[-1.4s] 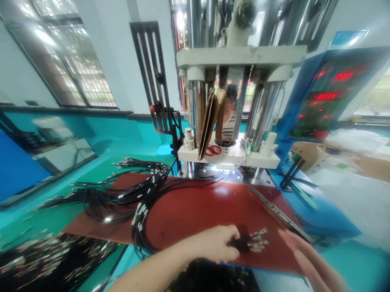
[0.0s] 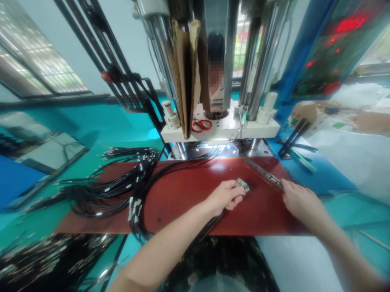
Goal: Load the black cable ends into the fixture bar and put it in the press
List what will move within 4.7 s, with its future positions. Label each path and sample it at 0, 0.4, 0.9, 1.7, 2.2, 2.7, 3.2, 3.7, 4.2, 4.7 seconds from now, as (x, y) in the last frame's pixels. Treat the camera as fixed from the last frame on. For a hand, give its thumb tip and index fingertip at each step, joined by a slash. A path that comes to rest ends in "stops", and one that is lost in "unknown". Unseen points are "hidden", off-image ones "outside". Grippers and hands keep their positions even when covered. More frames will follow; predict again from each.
long metal fixture bar: (270, 178) (263, 185) (249, 186) (249, 184) (244, 186) (247, 189) (245, 188) (245, 190) stops
bunch of black cables with metal plugs: (227, 199) (229, 201) (233, 204) (233, 204) (232, 204) (230, 200) (229, 199) (227, 197) stops
left hand: (247, 189)/(243, 193) (248, 198)/(241, 201) (248, 204)/(247, 207) (248, 201)/(248, 204) (248, 203)/(249, 205) (243, 196)/(242, 197) (240, 190)/(239, 195) (241, 190)/(236, 194) (236, 184)/(235, 189) (238, 186)/(237, 190)
right hand: (283, 190)/(279, 181) (269, 198)/(266, 202) (255, 190)/(250, 199) (255, 189)/(252, 183) (250, 190)/(247, 183) (252, 190)/(249, 184) (249, 190)/(247, 184) stops

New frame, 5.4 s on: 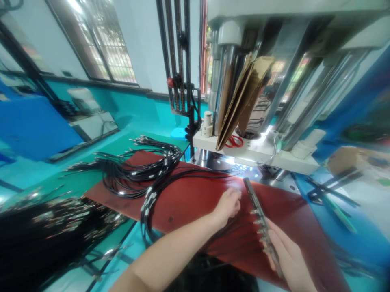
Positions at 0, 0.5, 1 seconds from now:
left hand: (242, 194)/(239, 198) (250, 208)/(245, 209) (239, 194)/(237, 199)

